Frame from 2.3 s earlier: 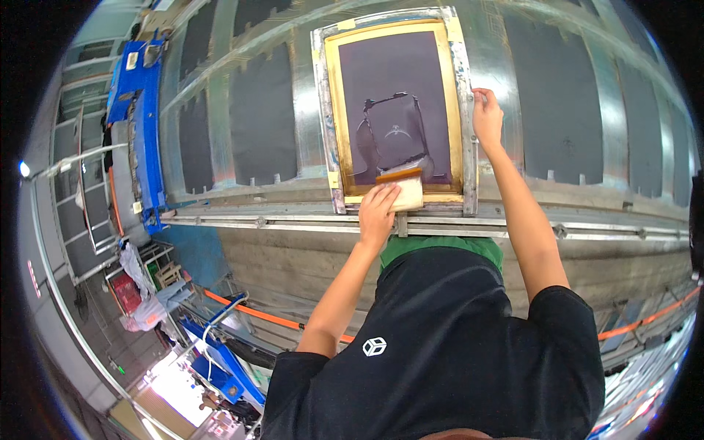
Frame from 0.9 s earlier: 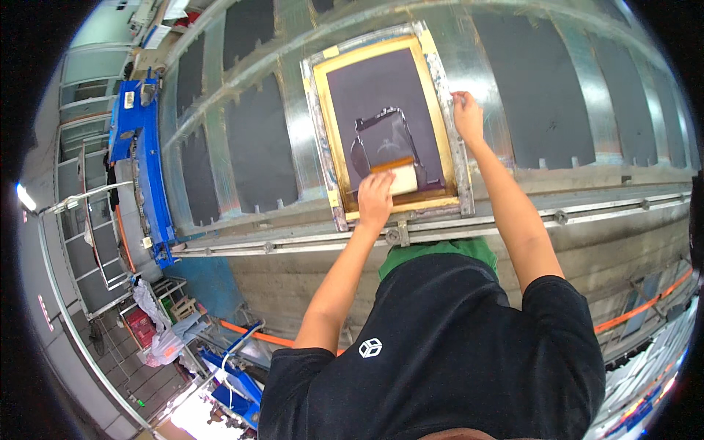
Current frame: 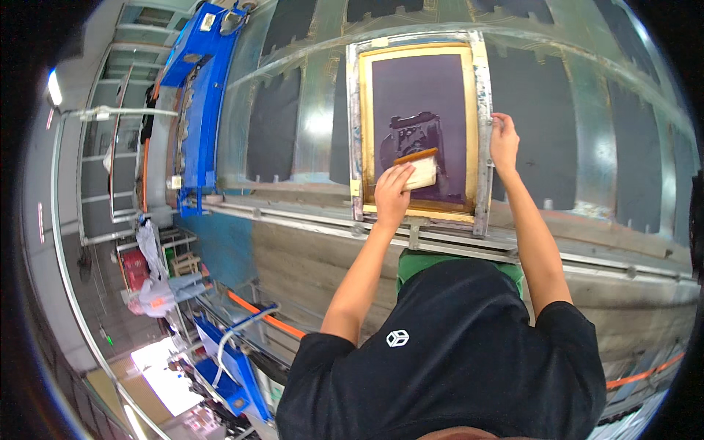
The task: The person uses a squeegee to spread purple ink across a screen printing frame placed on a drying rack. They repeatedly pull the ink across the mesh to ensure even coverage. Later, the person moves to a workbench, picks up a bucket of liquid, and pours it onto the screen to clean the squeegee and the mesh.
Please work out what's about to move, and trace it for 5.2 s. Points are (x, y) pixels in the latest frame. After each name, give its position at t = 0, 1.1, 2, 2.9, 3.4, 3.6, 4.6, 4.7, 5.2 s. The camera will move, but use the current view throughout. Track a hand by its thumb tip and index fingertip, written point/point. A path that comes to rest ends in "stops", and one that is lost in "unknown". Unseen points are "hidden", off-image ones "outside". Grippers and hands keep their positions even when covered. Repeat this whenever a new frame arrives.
screen printing frame with purple mesh: (418, 130) (388, 130) (383, 128) (277, 137) (286, 140) (286, 140) (289, 134) (286, 136) (272, 135)
wooden squeegee with orange blade: (417, 169) (380, 181) (351, 181) (281, 185) (279, 143) (281, 157) (281, 152) (280, 139) (266, 184)
left hand: (402, 188)/(412, 167) (365, 194)/(377, 179) (347, 192)/(344, 179) (275, 198)/(278, 182) (270, 150)/(275, 140) (272, 164)/(278, 155) (275, 161)/(278, 150) (274, 150)/(276, 139) (263, 194)/(259, 182)
right hand: (496, 119)/(494, 116) (456, 121)/(457, 119) (455, 106)/(458, 103) (323, 121)/(327, 119) stops

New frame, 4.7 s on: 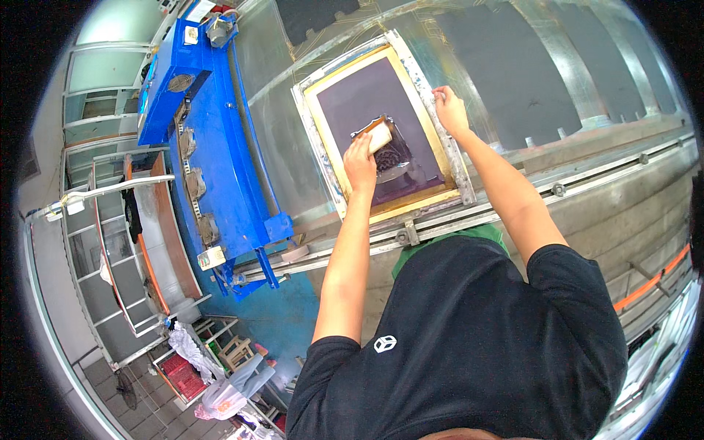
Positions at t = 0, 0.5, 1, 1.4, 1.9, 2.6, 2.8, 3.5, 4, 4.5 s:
screen printing frame with purple mesh: (380, 131) (371, 130) (334, 122) (197, 253) (199, 329) (203, 316) (197, 290) (168, 216) (160, 160) (164, 106)
wooden squeegee with orange blade: (374, 137) (384, 199) (319, 202) (209, 301) (231, 358) (230, 339) (215, 318) (185, 243) (167, 188) (163, 132)
left hand: (368, 154)/(369, 137) (383, 215)/(374, 199) (297, 208)/(303, 190) (202, 313)/(210, 296) (229, 368)/(233, 363) (226, 346)/(232, 340) (210, 324)/(216, 319) (178, 248)/(185, 242) (160, 191)/(167, 187) (157, 134)/(164, 130)
right hand: (436, 93)/(435, 92) (445, 92)/(443, 89) (460, 25)/(451, 12) (212, 146)/(211, 122) (191, 285)/(188, 282) (192, 292)/(191, 292) (194, 265)/(195, 264) (162, 203)/(161, 199) (161, 152)/(161, 146) (174, 95)/(174, 92)

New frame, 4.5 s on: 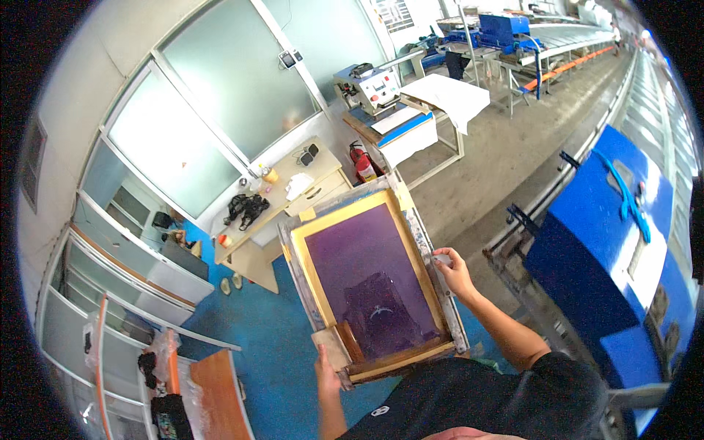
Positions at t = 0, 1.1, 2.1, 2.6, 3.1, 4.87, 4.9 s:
screen printing frame with purple mesh: (372, 283) (483, 131) (605, 129) (637, 174) (634, 165) (632, 175) (632, 174)
wooden squeegee with orange blade: (337, 345) (438, 150) (583, 110) (630, 153) (624, 141) (636, 172) (634, 171)
left hand: (319, 346)/(332, 341) (430, 139)/(434, 151) (583, 101)/(585, 111) (632, 144)/(631, 154) (625, 137)/(624, 142) (633, 165)/(636, 170) (633, 166)/(636, 170)
right hand: (435, 262)/(435, 254) (521, 140)/(525, 136) (618, 159)/(625, 164) (641, 208)/(644, 213) (636, 198)/(638, 202) stops

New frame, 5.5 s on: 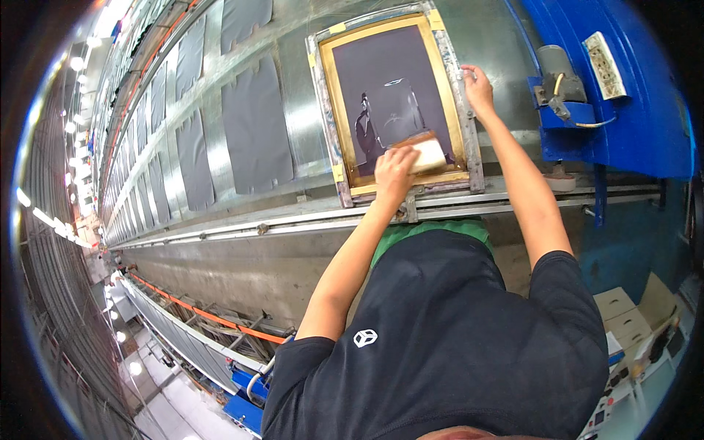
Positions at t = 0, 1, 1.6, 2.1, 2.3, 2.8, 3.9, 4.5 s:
screen printing frame with purple mesh: (392, 102) (266, 135) (267, 134) (270, 139) (277, 137) (280, 136) (207, 168) (217, 164)
wooden squeegee with orange blade: (418, 154) (273, 200) (275, 210) (267, 146) (275, 182) (274, 162) (217, 203) (208, 167)
left hand: (409, 168)/(417, 152) (263, 212)/(265, 196) (262, 223)/(268, 210) (258, 157)/(262, 147) (270, 190)/(274, 180) (268, 171)/(271, 160) (216, 212)/(215, 203) (206, 173)/(205, 164)
right hand: (464, 71)/(462, 68) (299, 114)/(299, 111) (304, 116)/(304, 112) (317, 110)/(319, 106) (325, 106)/(326, 103) (328, 104)/(329, 102) (237, 140)/(238, 137) (238, 143)/(242, 140)

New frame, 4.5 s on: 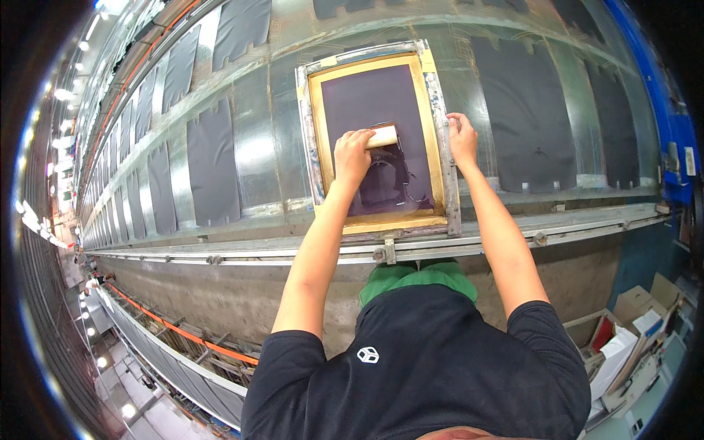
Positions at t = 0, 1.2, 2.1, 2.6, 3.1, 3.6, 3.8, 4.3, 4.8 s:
screen printing frame with purple mesh: (377, 140) (375, 137) (228, 174) (228, 172) (235, 170) (236, 170) (241, 167) (188, 185) (173, 193)
wooden squeegee with orange blade: (376, 137) (373, 142) (240, 217) (238, 226) (234, 194) (229, 177) (239, 209) (200, 221) (184, 237)
left hand: (364, 147)/(372, 132) (363, 155)/(369, 139) (237, 228)/(238, 214) (234, 233)/(236, 221) (228, 198)/(231, 190) (222, 181)/(226, 174) (234, 216)/(237, 206) (200, 232)/(198, 219) (183, 244)/(182, 235)
right hand: (451, 119)/(449, 116) (449, 113)/(446, 110) (274, 138)/(275, 134) (273, 142)/(275, 137) (274, 146)/(278, 142) (276, 143)/(279, 139) (282, 139)/(283, 136) (216, 155)/(218, 152) (195, 173)/(198, 171)

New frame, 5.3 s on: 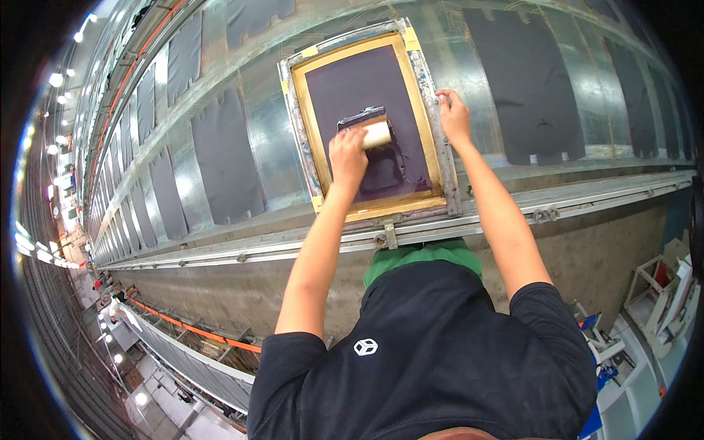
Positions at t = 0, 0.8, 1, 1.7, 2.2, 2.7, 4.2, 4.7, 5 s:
screen printing frame with purple mesh: (366, 123) (370, 123) (359, 122) (238, 167) (244, 167) (243, 166) (178, 201) (182, 199) (183, 196)
wooden squeegee with orange blade: (368, 134) (383, 176) (381, 188) (258, 227) (238, 168) (235, 164) (192, 241) (176, 197) (188, 226)
left hand: (356, 147)/(365, 132) (372, 184)/(381, 171) (372, 202)/(378, 187) (256, 240)/(254, 226) (231, 178)/(233, 167) (229, 174)/(231, 163) (190, 253)/(187, 242) (172, 202)/(172, 195) (186, 232)/(185, 225)
right hand: (442, 96)/(439, 94) (443, 91)/(440, 90) (437, 74)/(433, 71) (286, 133)/(287, 130) (286, 136)/(287, 133) (284, 135)/(287, 132) (194, 180)/(195, 178) (198, 176)/(201, 173) (201, 176)/(203, 173)

